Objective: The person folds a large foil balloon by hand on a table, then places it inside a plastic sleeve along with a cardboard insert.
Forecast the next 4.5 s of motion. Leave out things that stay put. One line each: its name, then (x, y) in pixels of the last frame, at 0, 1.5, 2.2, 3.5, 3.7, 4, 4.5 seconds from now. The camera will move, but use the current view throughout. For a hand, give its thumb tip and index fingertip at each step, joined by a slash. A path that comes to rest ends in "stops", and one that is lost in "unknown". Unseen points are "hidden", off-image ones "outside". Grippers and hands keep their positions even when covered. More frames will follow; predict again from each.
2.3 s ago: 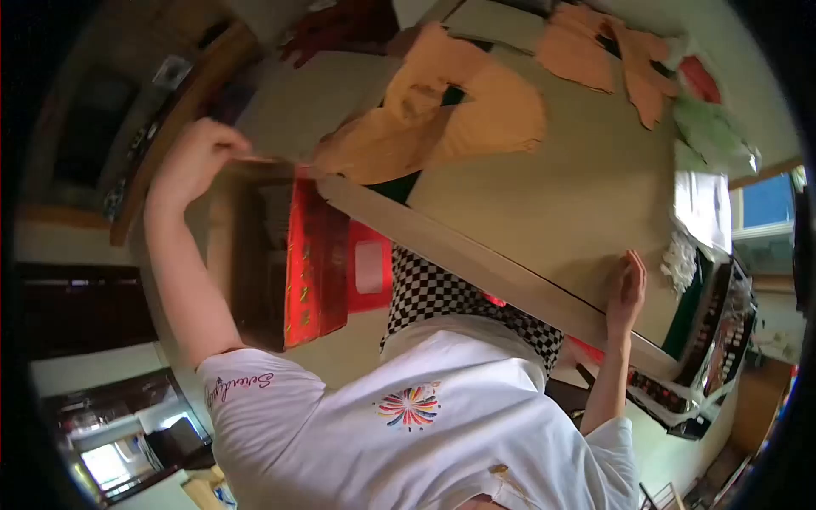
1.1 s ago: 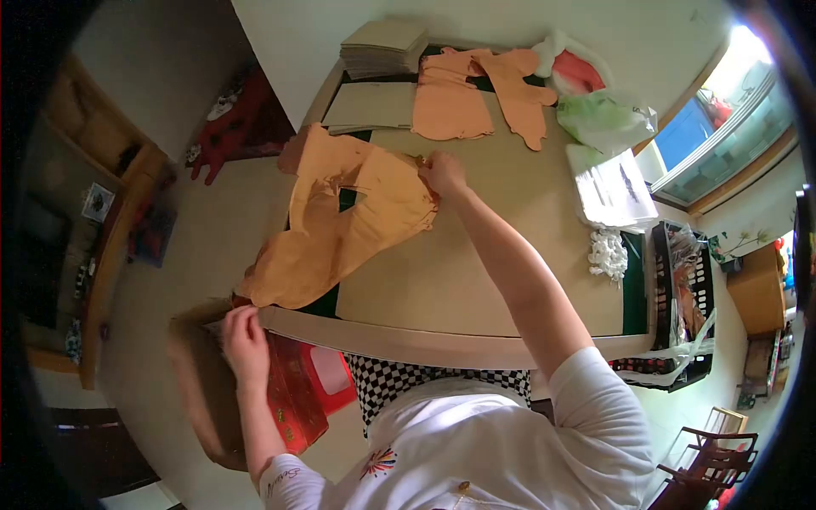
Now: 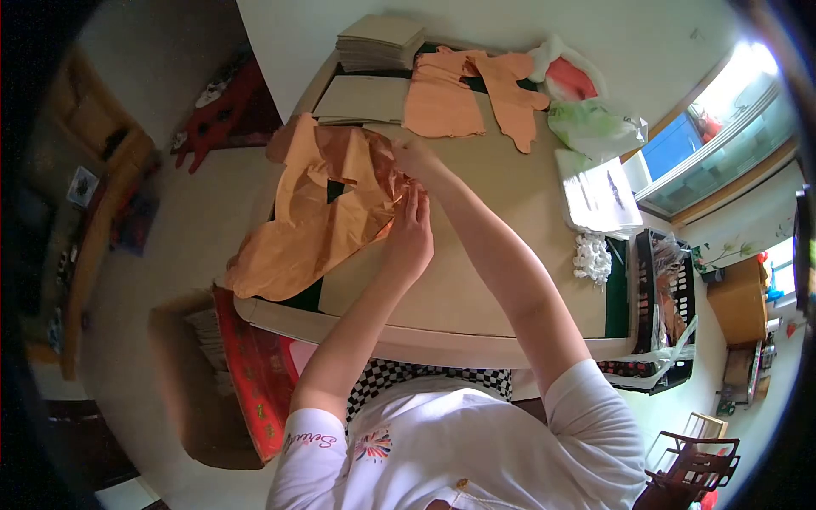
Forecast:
rose-gold letter A foil balloon: (361, 178) (388, 173) (308, 167) (207, 77) (323, 4) (504, 165) (489, 211)
left hand: (424, 223)/(423, 193) (377, 184)/(362, 170) (374, 188)/(357, 170) (373, 190)/(357, 168) (374, 188)/(358, 168) (373, 189)/(357, 169) (425, 169)/(404, 143)
right hand: (387, 141)/(398, 160) (373, 109)/(385, 109) (352, 74)/(358, 42) (258, 42)/(265, 32) (407, 25)/(404, 9) (523, 220)/(521, 212) (536, 272)/(527, 263)

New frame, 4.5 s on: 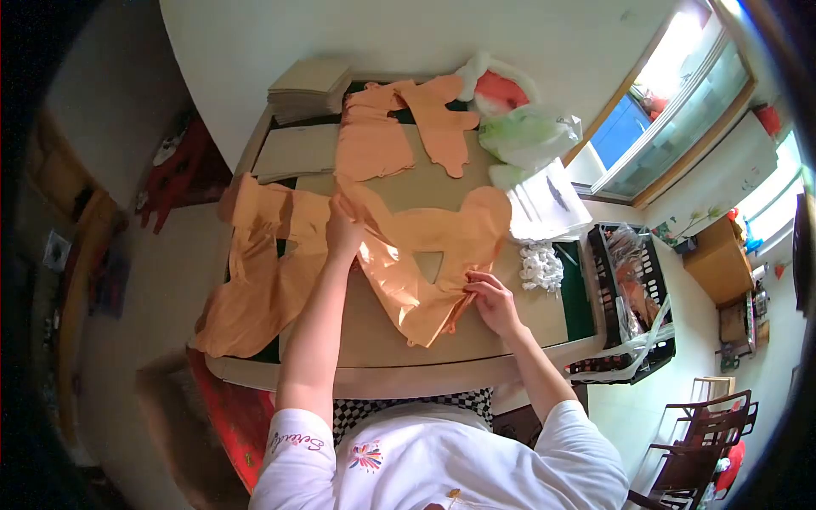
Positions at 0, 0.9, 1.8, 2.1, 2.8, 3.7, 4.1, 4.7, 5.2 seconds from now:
rose-gold letter A foil balloon: (427, 242) (365, 254) stops
rose-gold foil balloon with rounded lobes: (440, 125) (440, 125) (462, 67) (471, 56) (441, 247) (436, 272) (436, 272) (436, 272) (436, 259)
left hand: (357, 214)/(334, 191) (405, 200)/(403, 183) (445, 172)/(440, 156) (446, 175)/(443, 156) (390, 311)/(387, 278) (388, 309)/(388, 278) stops
right hand: (480, 294)/(468, 287) (450, 183)/(453, 179) (513, 43)/(510, 45) (505, 78)/(501, 69) (452, 362)/(436, 334) (524, 435)/(531, 443) (511, 444)/(505, 460) (496, 440)/(481, 462) (432, 309)/(424, 282)

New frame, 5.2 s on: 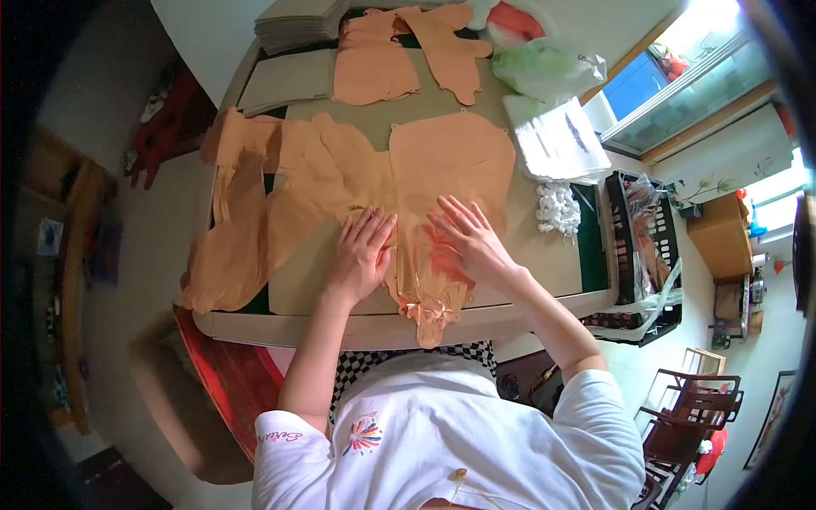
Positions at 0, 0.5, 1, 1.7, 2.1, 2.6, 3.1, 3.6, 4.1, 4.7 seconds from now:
rose-gold foil balloon with rounded lobes: (446, 191) (435, 184) (434, 185) (427, 212) stops
long rose-gold foil balloon with valve tab: (372, 61) (372, 61) (372, 61) (372, 61) (372, 61) (376, 54) (374, 58) (375, 56) (387, 53) outside
left hand: (384, 250)/(392, 215) (394, 255)/(403, 232) (420, 285)/(407, 234) (366, 139)/(366, 118) (358, 104)/(360, 102) (362, 92)/(359, 93) (374, 96)/(373, 79) (367, 80)/(365, 84) (377, 86)/(374, 67) (390, 74)/(375, 67)
right hand: (441, 249)/(432, 218) (437, 233)/(424, 207) (440, 239)/(425, 214) (430, 162)/(420, 137) (377, 107)/(371, 93) (380, 98)/(377, 93) (397, 70)/(397, 76) (393, 74)/(395, 75) (420, 49)/(418, 47) outside

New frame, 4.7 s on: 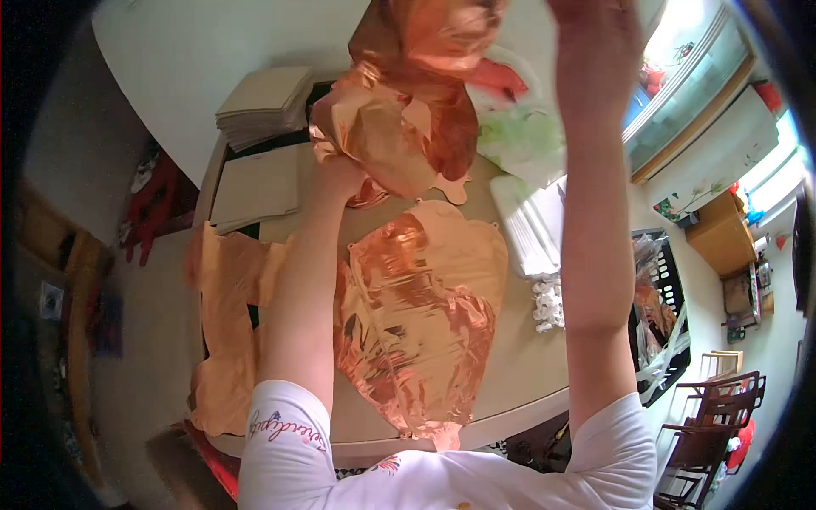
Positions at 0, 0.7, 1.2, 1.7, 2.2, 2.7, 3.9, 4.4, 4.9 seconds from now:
long rose-gold foil balloon with valve tab: (408, 89) (647, 223) (588, 219) (545, 299) (498, 270) (415, 318) (432, 335) stops
left hand: (363, 170)/(347, 161) (351, 159)/(344, 138) (507, 324)/(513, 247) (491, 361)/(495, 326) (517, 388)/(521, 325) (427, 407)/(437, 392) (420, 396)/(430, 386) (403, 408)/(425, 396) (374, 355)/(357, 325)
right hand: outside (716, 295)/(724, 268) (715, 236)/(713, 221) (720, 314)/(712, 277) (462, 337)/(456, 306) (447, 253)/(426, 231) unknown

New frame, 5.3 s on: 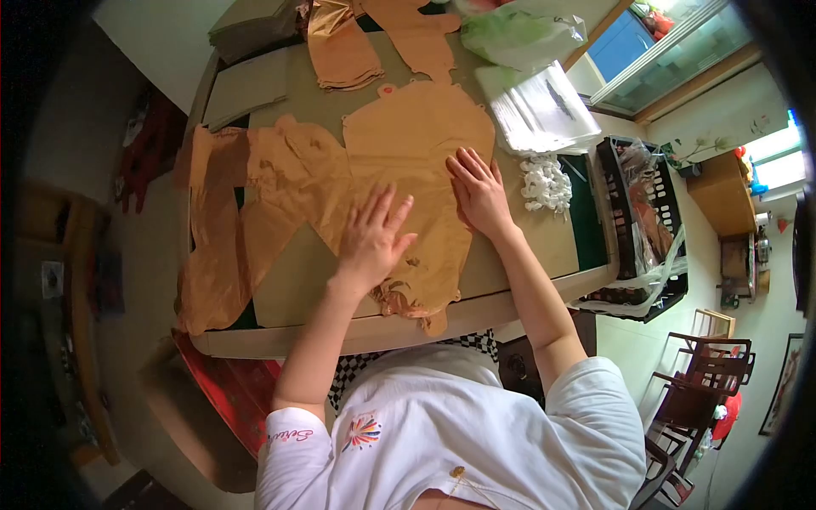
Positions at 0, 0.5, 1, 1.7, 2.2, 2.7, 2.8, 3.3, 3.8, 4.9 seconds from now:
left hand: (409, 233)/(405, 196) (415, 234)/(410, 199) (422, 225)/(423, 189) (418, 227)/(419, 195) (417, 229)/(418, 197) (418, 228)/(417, 198) (417, 229)/(417, 197) (418, 233)/(420, 207) stops
right hand: (456, 181)/(451, 159) (452, 186)/(444, 167) (453, 186)/(443, 169) (461, 176)/(472, 164) (450, 205)/(441, 181) (471, 185)/(474, 158) (497, 183)/(503, 156) (450, 198)/(443, 178) (448, 198)/(443, 178) (458, 190)/(460, 168)

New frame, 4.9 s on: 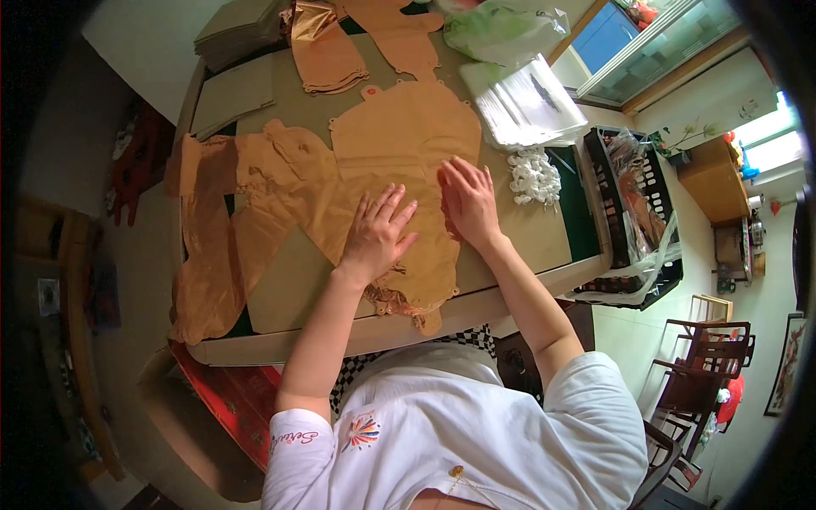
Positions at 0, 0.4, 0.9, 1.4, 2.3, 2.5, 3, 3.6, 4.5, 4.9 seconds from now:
long rose-gold foil balloon with valve tab: (405, 178) (406, 179) (400, 178) (403, 181) (408, 181) (412, 177) (410, 188) (414, 193) (411, 203) (401, 195)
left hand: (414, 236)/(412, 203) (414, 235)/(413, 204) (415, 237)/(412, 206) (389, 198)/(392, 182) (409, 184)/(411, 156) (409, 186)/(412, 160) (411, 184)/(409, 153) (408, 184)/(400, 154) (408, 184)/(400, 154) (399, 149)/(406, 126)
right hand: (447, 187)/(447, 165) (455, 174)/(463, 165) (439, 205)/(429, 180) (431, 207)/(421, 183) (431, 101)/(446, 84) (430, 87)/(439, 70) (429, 128)/(419, 115) (409, 134)/(410, 113) (420, 169)/(408, 141) (417, 169)/(409, 143)

